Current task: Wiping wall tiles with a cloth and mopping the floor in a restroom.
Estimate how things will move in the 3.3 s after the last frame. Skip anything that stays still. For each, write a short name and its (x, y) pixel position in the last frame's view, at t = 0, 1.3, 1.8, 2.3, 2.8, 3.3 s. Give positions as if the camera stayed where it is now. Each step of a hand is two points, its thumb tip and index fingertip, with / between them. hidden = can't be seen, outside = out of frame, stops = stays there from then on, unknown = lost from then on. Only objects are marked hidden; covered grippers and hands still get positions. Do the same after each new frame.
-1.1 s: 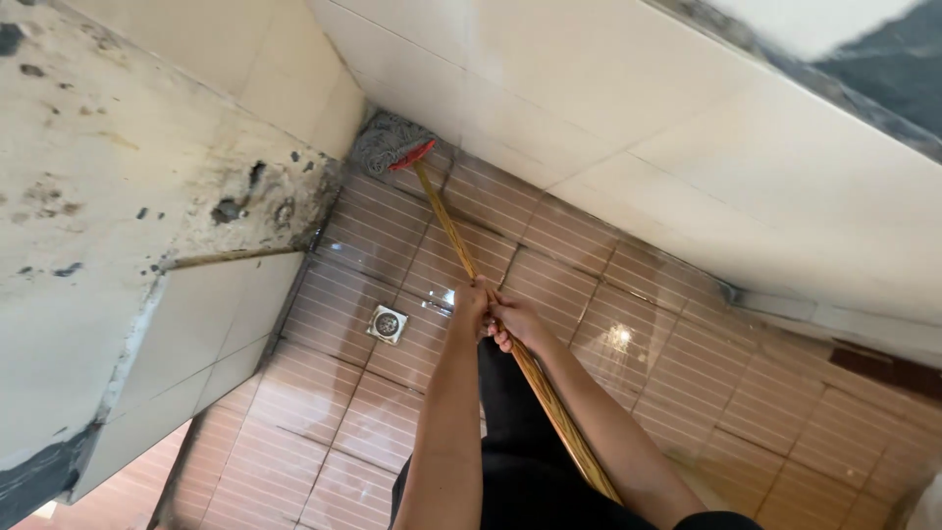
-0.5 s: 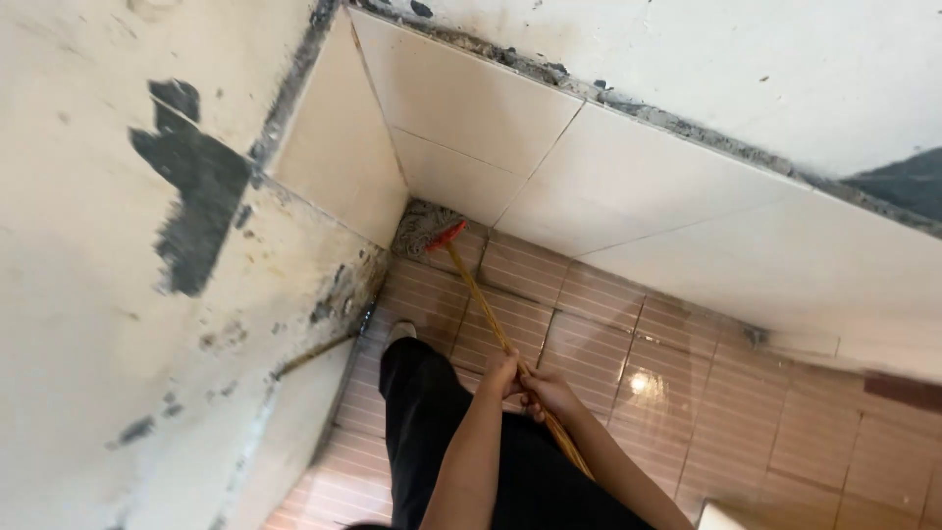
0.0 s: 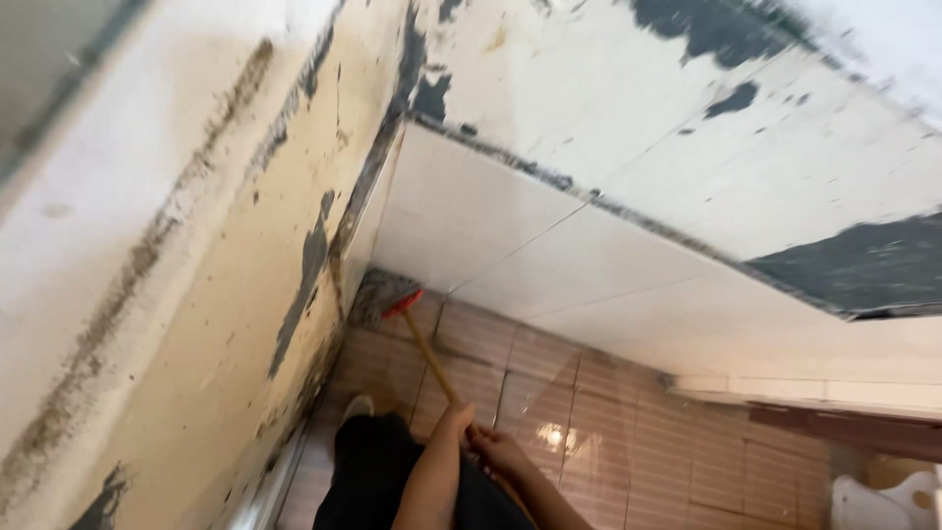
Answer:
left hand: (487, 385)/(492, 401) (460, 416)/(458, 421) (459, 421)/(457, 425) (458, 422)/(457, 424) (461, 416)/(455, 422) (470, 424)/(453, 424)
right hand: (471, 431)/(464, 424) (454, 454)/(458, 434) (454, 456)/(457, 435) (454, 455)/(459, 433) (454, 453)/(460, 433) (465, 446)/(464, 438)

